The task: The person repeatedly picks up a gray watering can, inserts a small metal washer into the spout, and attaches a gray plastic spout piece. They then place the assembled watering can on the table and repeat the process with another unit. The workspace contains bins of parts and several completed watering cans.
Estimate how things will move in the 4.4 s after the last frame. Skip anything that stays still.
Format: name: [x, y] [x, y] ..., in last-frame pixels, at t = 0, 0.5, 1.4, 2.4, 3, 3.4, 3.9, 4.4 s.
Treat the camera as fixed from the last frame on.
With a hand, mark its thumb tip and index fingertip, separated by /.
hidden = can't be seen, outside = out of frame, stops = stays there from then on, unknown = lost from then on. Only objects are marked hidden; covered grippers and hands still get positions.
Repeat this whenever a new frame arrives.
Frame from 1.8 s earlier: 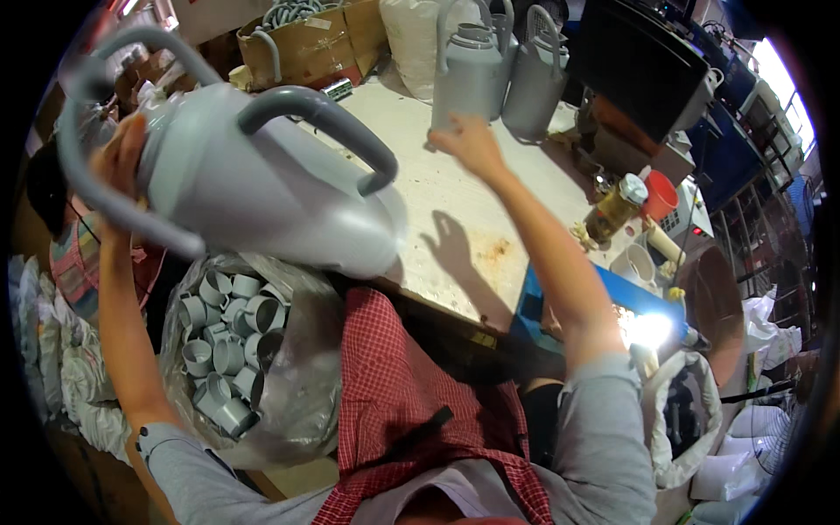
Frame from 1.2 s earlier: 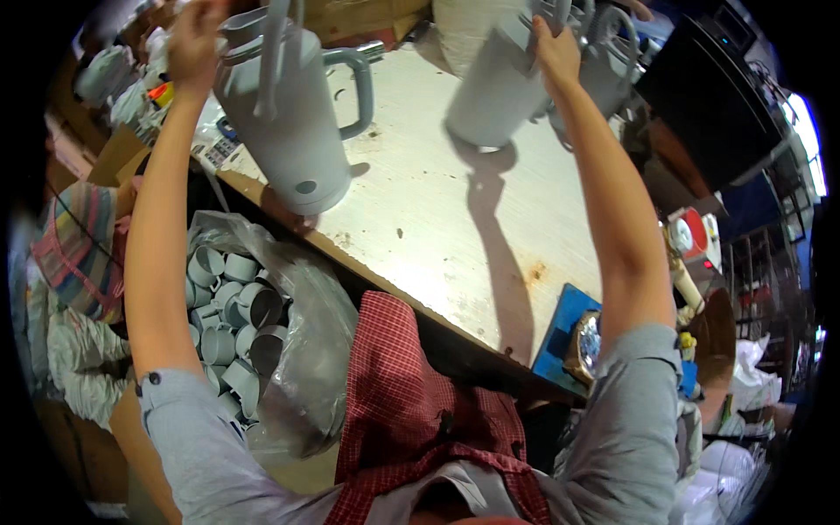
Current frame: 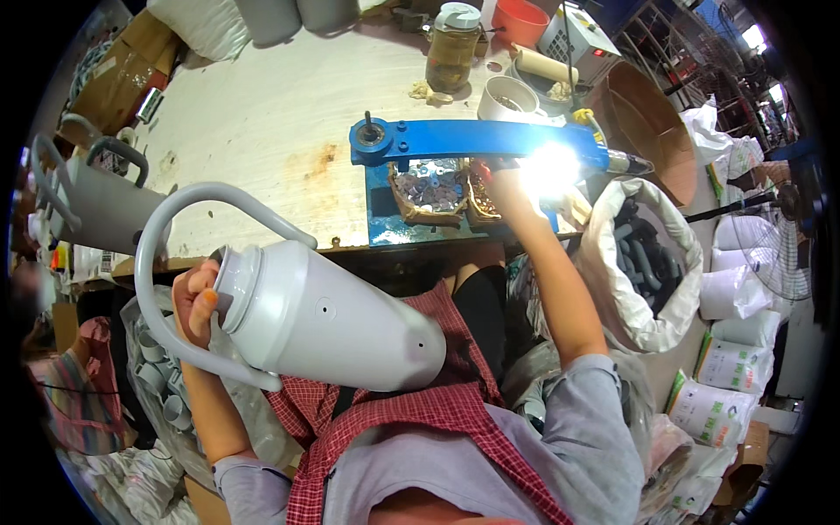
gray plastic can with loop handle: [328, 319] [296, 307] [306, 318] [290, 320] [273, 180] [428, 135] [437, 147] [430, 149]
left hand: [212, 294]/[212, 299] [234, 310]/[230, 298] [219, 311]/[221, 318] [153, 342]/[172, 324] [155, 281]/[166, 262] [291, 171]/[312, 192] [291, 172]/[311, 183] [259, 160]/[283, 155]
right hand: [481, 168]/[483, 156] [385, 117]/[389, 107] [434, 182]/[428, 163] [401, 104]/[391, 92] [424, 193]/[426, 154] [584, 173]/[581, 160] [576, 177]/[572, 170] [638, 246]/[643, 242]

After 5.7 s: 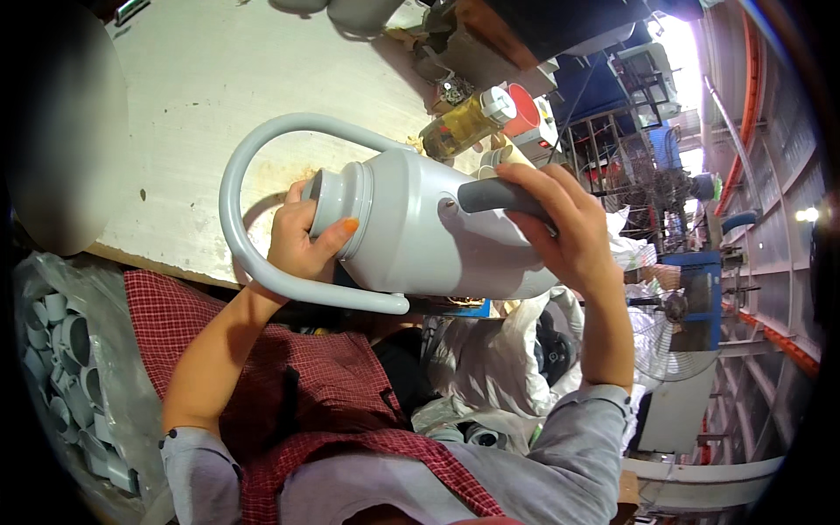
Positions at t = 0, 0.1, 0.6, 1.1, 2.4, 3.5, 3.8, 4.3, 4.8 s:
gray plastic can with loop handle: [433, 226] [431, 226] [428, 231] [427, 229] [189, 239] [196, 264] [196, 266] [231, 269] [306, 251]
dark gray side handle: [505, 196] [495, 201] [484, 198] [484, 199] [55, 113] [67, 146] [66, 156] [152, 159] [246, 129]
left hand: [356, 227]/[351, 222] [358, 229]/[353, 222] [359, 231]/[352, 224] [361, 229]/[351, 223] [57, 334]/[61, 298] [72, 356]/[67, 328] [70, 351]/[69, 324] [70, 343]/[85, 306] [85, 306]/[98, 267]
right hand: [515, 219]/[508, 172] [507, 219]/[496, 174] [494, 217]/[481, 172] [493, 219]/[480, 176] [465, 274]/[470, 269] [419, 263]/[422, 253] [416, 253]/[418, 247] [456, 204]/[465, 193] [466, 272]/[477, 245]

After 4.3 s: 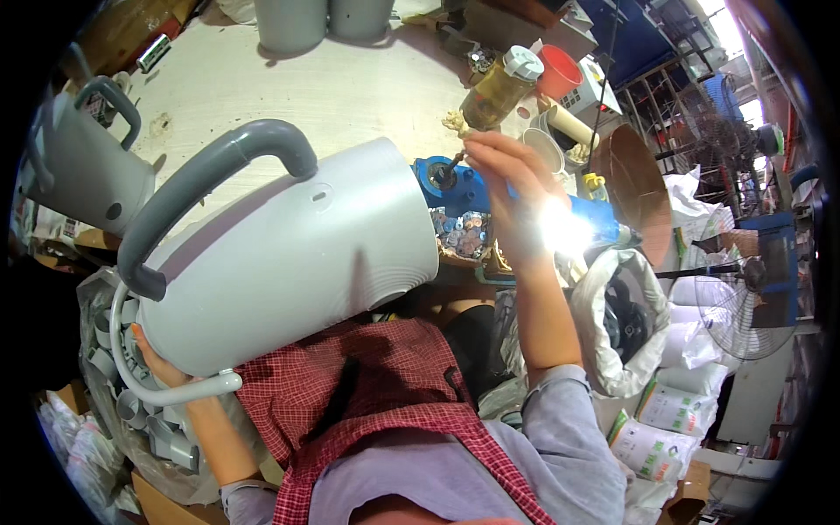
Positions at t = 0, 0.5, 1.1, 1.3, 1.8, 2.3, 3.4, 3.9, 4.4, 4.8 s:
gray plastic can with loop handle: [289, 256] [332, 230] [356, 219] [344, 211] [347, 211] [269, 203] [188, 226] [242, 328] [264, 311] [225, 334]
dark gray side handle: [203, 171] [281, 133] [325, 103] [261, 99] [273, 95] [287, 71] [116, 138] [152, 284] [155, 233] [203, 306]
round gray base cap: hidden hidden hidden hidden hidden hidden [487, 441] [388, 245] [391, 240] [361, 205]
left hand: [136, 328]/[151, 299] [149, 294]/[162, 263] [179, 234]/[207, 231] [161, 232]/[194, 230] [164, 223]/[194, 214] [185, 216]/[176, 197] [107, 329]/[114, 298] [139, 410]/[144, 382] [147, 390]/[152, 370] [116, 464]/[124, 443]
right hand: [475, 158]/[478, 143] [499, 228]/[508, 198] [519, 151]/[543, 104] [464, 120]/[458, 71] [462, 144]/[458, 93] [423, 139]/[425, 99] [533, 451]/[530, 456] [437, 366]/[484, 291] [400, 416]/[412, 355] [356, 273]/[334, 246]

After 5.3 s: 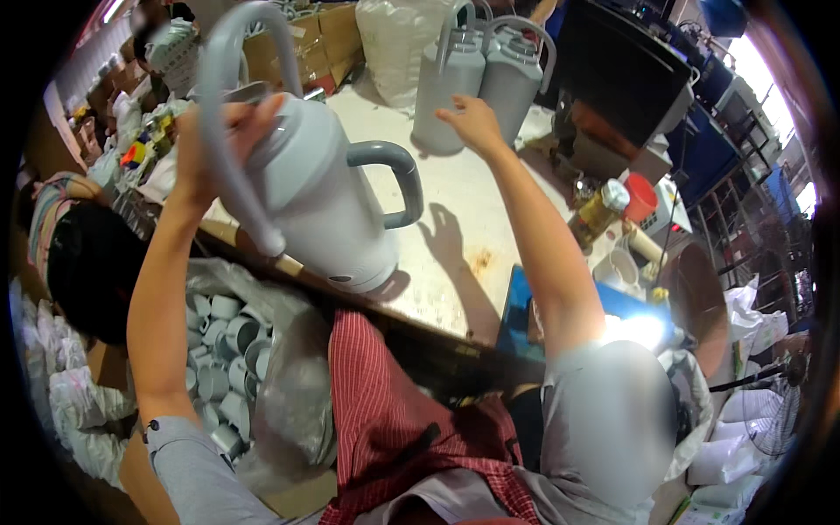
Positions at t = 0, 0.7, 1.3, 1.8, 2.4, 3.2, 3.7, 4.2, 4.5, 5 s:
gray plastic can with loop handle: [322, 194] [324, 127] stops
gray plastic can with loop handle: [509, 85] [489, 92] [464, 444] [480, 434] [463, 391] [443, 387] [385, 400] [372, 393] [383, 343] [401, 309]
dark gray side handle: [407, 173] [364, 86] hidden hidden [361, 95] stops
round gray base cap: [370, 278] [336, 193] [335, 185] stops
left hand: [277, 100]/[246, 135] [327, 26]/[310, 20] [461, 368]/[472, 335] [479, 334]/[483, 312] [412, 316]/[395, 325] [348, 312]/[346, 330] [259, 344]/[286, 337] [250, 347]/[272, 335] [249, 335]/[269, 324] [259, 315]/[277, 305]
right hand: [438, 114]/[458, 97] [528, 50]/[524, 45] [518, 299]/[510, 269] [587, 319]/[584, 314] [609, 296]/[608, 285] [567, 266]/[568, 260] [559, 333]/[558, 327] [557, 329]/[555, 324] [573, 328]/[573, 324] [582, 270]/[582, 260]

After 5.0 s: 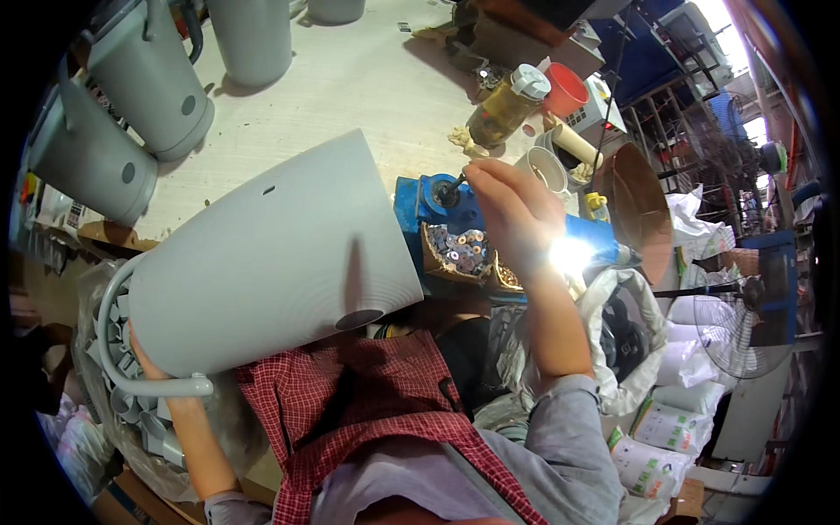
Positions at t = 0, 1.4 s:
gray plastic can with loop handle: [273, 260] [490, 211]
left hand: [133, 322]/[148, 301] [330, 187]/[352, 185]
right hand: [480, 185]/[476, 171] [612, 253]/[603, 244]

